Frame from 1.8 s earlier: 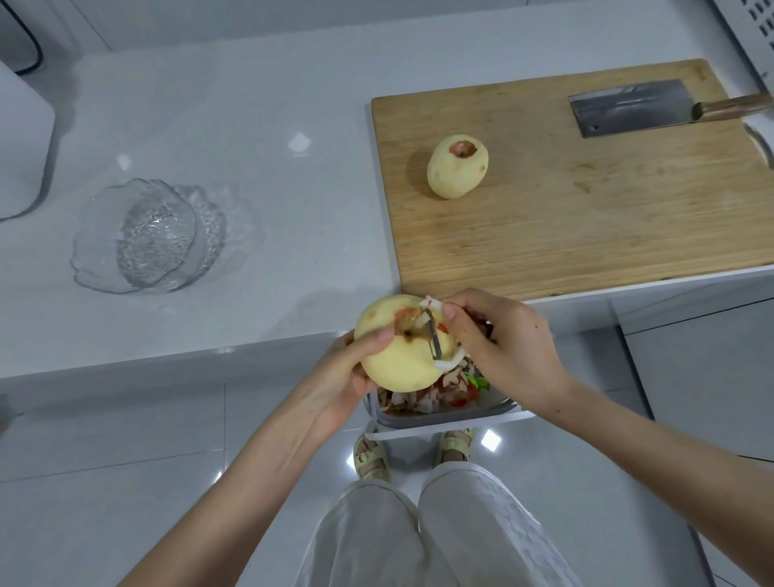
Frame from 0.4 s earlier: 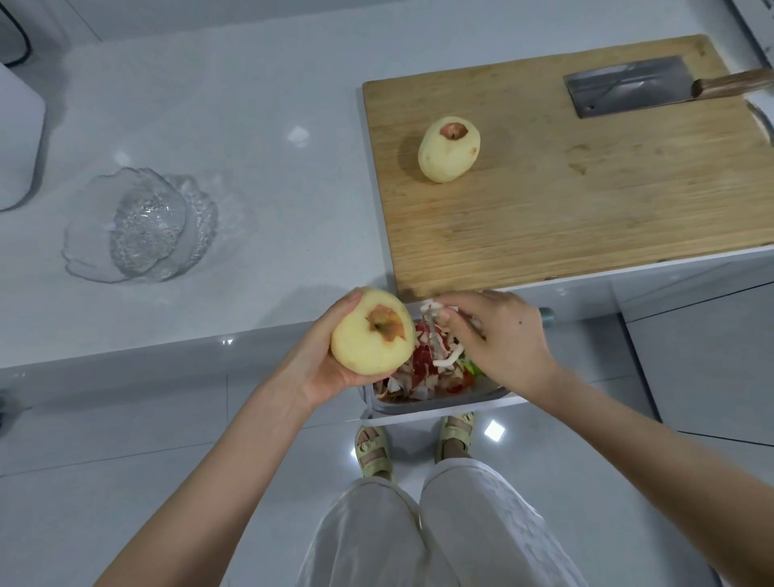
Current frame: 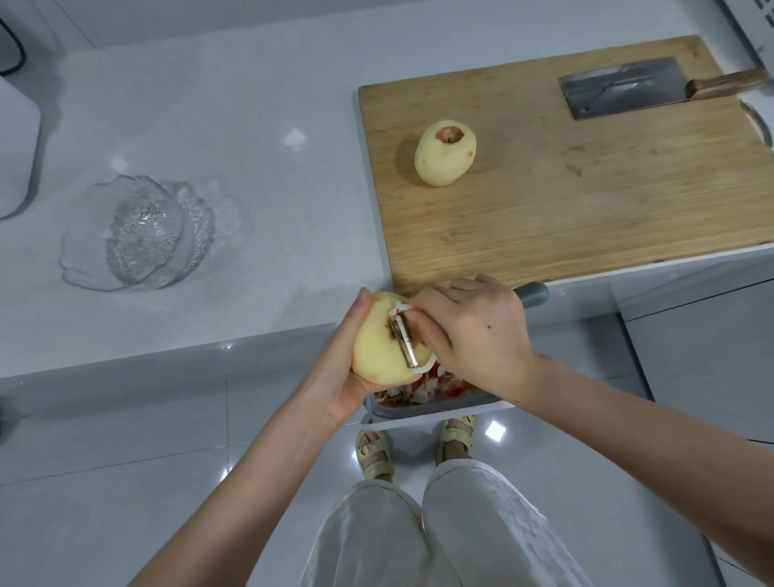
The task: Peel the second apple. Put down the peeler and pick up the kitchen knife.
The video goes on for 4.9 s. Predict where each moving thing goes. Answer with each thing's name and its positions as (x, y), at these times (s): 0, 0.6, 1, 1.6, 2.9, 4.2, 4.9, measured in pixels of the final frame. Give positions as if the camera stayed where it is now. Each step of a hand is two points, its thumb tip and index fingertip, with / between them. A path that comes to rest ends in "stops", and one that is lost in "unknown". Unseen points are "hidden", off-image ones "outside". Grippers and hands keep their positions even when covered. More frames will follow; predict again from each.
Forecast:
peeled apple: (389, 340) (388, 363) (392, 362) (382, 376) (406, 322) (698, 20) (644, 37)
peeler with green handle: (441, 329) (459, 313) (446, 331) (469, 312) (510, 293) outside outside
left hand: (373, 294)/(406, 312) (376, 304)/(414, 341) (385, 302)/(417, 337) (387, 325)/(405, 342) (411, 282)/(419, 292) outside/(688, 13) (670, 16)/(635, 35)
right hand: (414, 300)/(422, 309) (417, 300)/(428, 305) (403, 316)/(420, 322) (439, 296)/(457, 304) (499, 262)/(504, 293) outside (741, 57)/(721, 45)

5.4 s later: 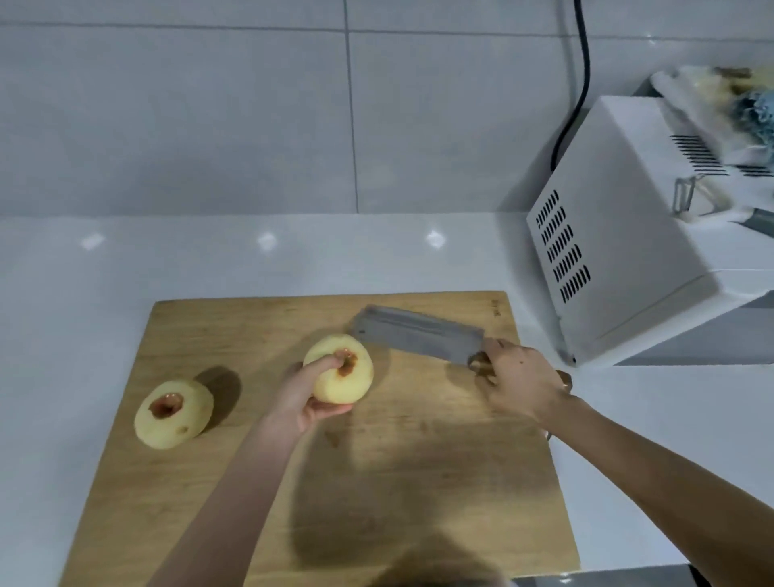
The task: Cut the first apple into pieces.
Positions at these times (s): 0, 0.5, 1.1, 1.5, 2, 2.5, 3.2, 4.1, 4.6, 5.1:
peeled apple: (339, 369) (357, 370) (357, 370) (358, 368) (357, 366) (349, 407) (336, 401) (333, 375) (334, 371) (337, 377)
cleaver with wooden handle: (445, 343) (372, 344) (366, 349) (357, 351) (354, 358) (363, 348) (396, 367) (396, 337) (400, 332) (394, 343)
left hand: (347, 362)/(334, 362) (354, 359)/(338, 362) (355, 363)/(338, 360) (354, 366)/(331, 365) (354, 369)/(333, 365) (355, 417)/(336, 387) (349, 396)/(342, 377) (346, 358)/(345, 350) (349, 351)/(339, 340) (365, 364)/(354, 348)
right hand: (476, 367)/(480, 347) (404, 375)/(415, 380) (396, 376)/(412, 381) (391, 374)/(397, 375) (380, 380)/(387, 383) (388, 385)/(398, 394) (410, 398)/(417, 419) (413, 376)/(418, 396) (418, 368)/(426, 390) (412, 378)/(420, 400)

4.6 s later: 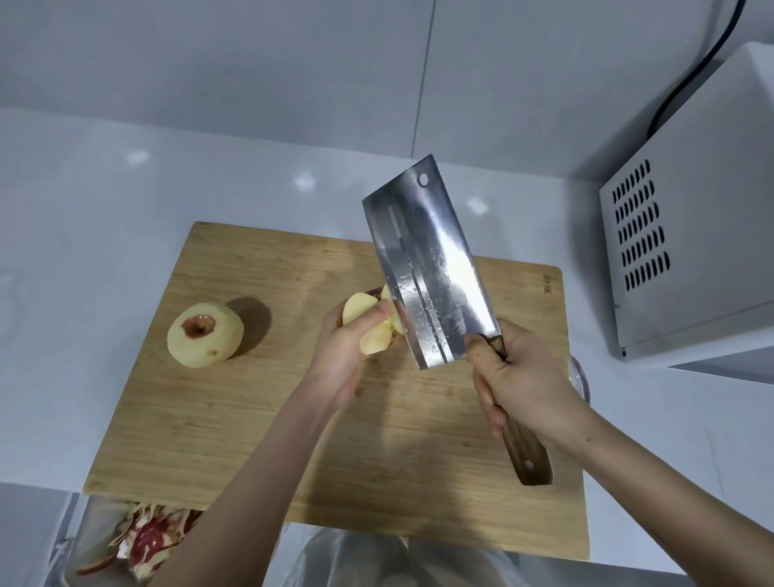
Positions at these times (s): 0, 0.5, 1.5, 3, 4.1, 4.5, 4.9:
cleaver with wooden handle: (445, 293) (438, 304) (438, 312) (508, 270) (386, 329) (358, 342) (347, 337)
left hand: (390, 303)/(381, 290) (408, 319)/(396, 300) (366, 309)/(398, 296) (359, 301)/(372, 303) (375, 329)/(383, 293) (381, 344)/(380, 305) (379, 335)/(390, 301)
right hand: (465, 333)/(473, 358) (457, 342)/(463, 368) (458, 352)/(467, 370) (520, 296)/(531, 328) (454, 396)/(470, 403) (464, 442)/(452, 424) (456, 430)/(452, 416)

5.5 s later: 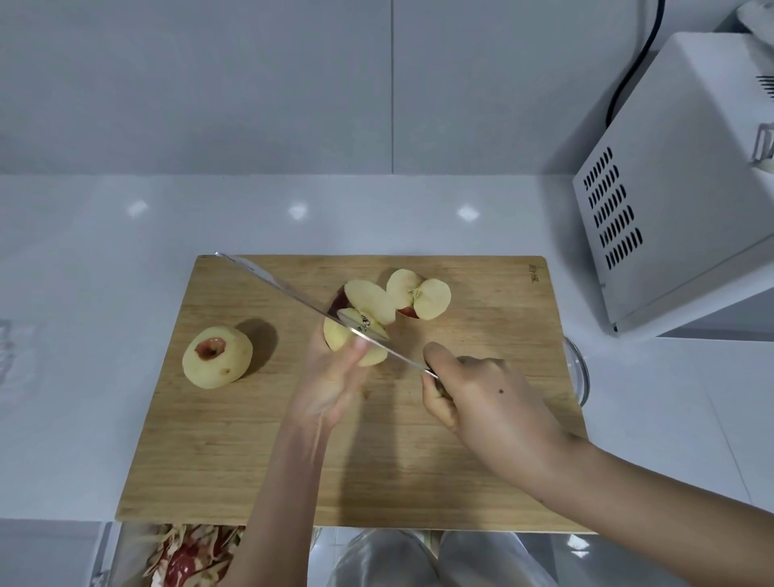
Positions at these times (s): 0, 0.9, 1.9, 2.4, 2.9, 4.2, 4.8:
peeled apple: (359, 322) (357, 316) (370, 346) (365, 348) (360, 358) (359, 354) (379, 372)
cleaver with wooden handle: (351, 328) (434, 257) (488, 337) (490, 340) (483, 304) (420, 307) (434, 335)
apple core piece: (363, 323) (357, 314) (352, 344) (346, 340) (318, 302) hidden hidden
left hand: (377, 327)/(381, 299) (360, 320)/(365, 290) (374, 364)/(367, 321) (367, 340)/(357, 321) (313, 282)/(329, 300) (356, 339)/(340, 348) (388, 385)/(377, 348)
right hand: (436, 400)/(438, 385) (468, 310)/(469, 328) (494, 364)/(492, 369) (496, 370)/(494, 373) (490, 342)/(483, 346) (445, 338)/(448, 355) (457, 368)/(464, 377)

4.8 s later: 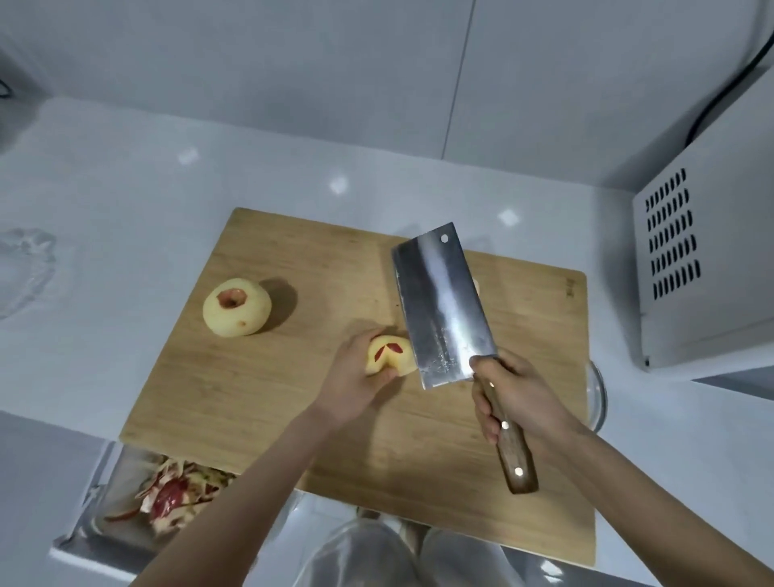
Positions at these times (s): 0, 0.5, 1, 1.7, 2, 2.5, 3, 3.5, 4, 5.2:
peeled apple: (391, 356) (385, 354) (385, 353) (382, 352) (377, 351) (377, 328) (384, 343) (422, 381) (425, 389) (426, 392)
cleaver with wooden handle: (453, 329) (444, 328) (443, 326) (436, 322) (425, 317) (442, 291) (459, 310) (465, 369) (455, 369) (448, 375)
left hand: (396, 370)/(393, 331) (395, 363)/(384, 329) (394, 362)/(382, 327) (392, 362)/(383, 327) (394, 362)/(385, 328) (372, 327)/(353, 314) (394, 371)/(374, 317) (437, 416)/(412, 356) (421, 406)/(426, 386) (419, 403)/(424, 382)
right hand: (471, 367)/(477, 378) (450, 359)/(455, 369) (448, 357)/(452, 367) (442, 351)/(444, 361) (429, 346)/(429, 357) (461, 332)/(458, 346) (484, 356)/(498, 376) (497, 406)/(506, 416) (494, 411)/(509, 432) (495, 427)/(507, 441)

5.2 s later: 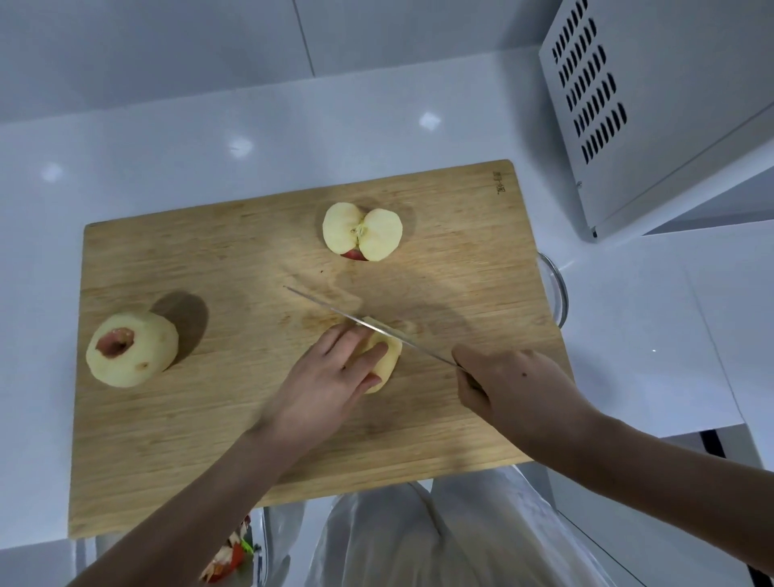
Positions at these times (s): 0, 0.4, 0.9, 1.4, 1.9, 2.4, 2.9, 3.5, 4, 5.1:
peeled apple: (381, 356) (382, 359) (382, 358) (378, 353) (416, 328) stops
cleaver with wooden handle: (393, 335) (385, 324) (387, 335) (396, 314) (456, 310) (442, 307) (442, 308) (435, 304) (437, 306) (420, 300)
left hand: (377, 371)/(377, 344) (377, 370)/(378, 346) (376, 372)/(381, 344) (371, 394)/(376, 350) (403, 365)/(415, 326) stops
right hand: (460, 369)/(474, 384) (440, 357)/(449, 364) (456, 369)/(477, 387) (452, 348)/(458, 357) (517, 348)/(528, 354) (509, 346)/(525, 360) (513, 353)/(531, 361) (488, 337)/(502, 346) (505, 344)/(531, 359) (476, 331)/(482, 338)

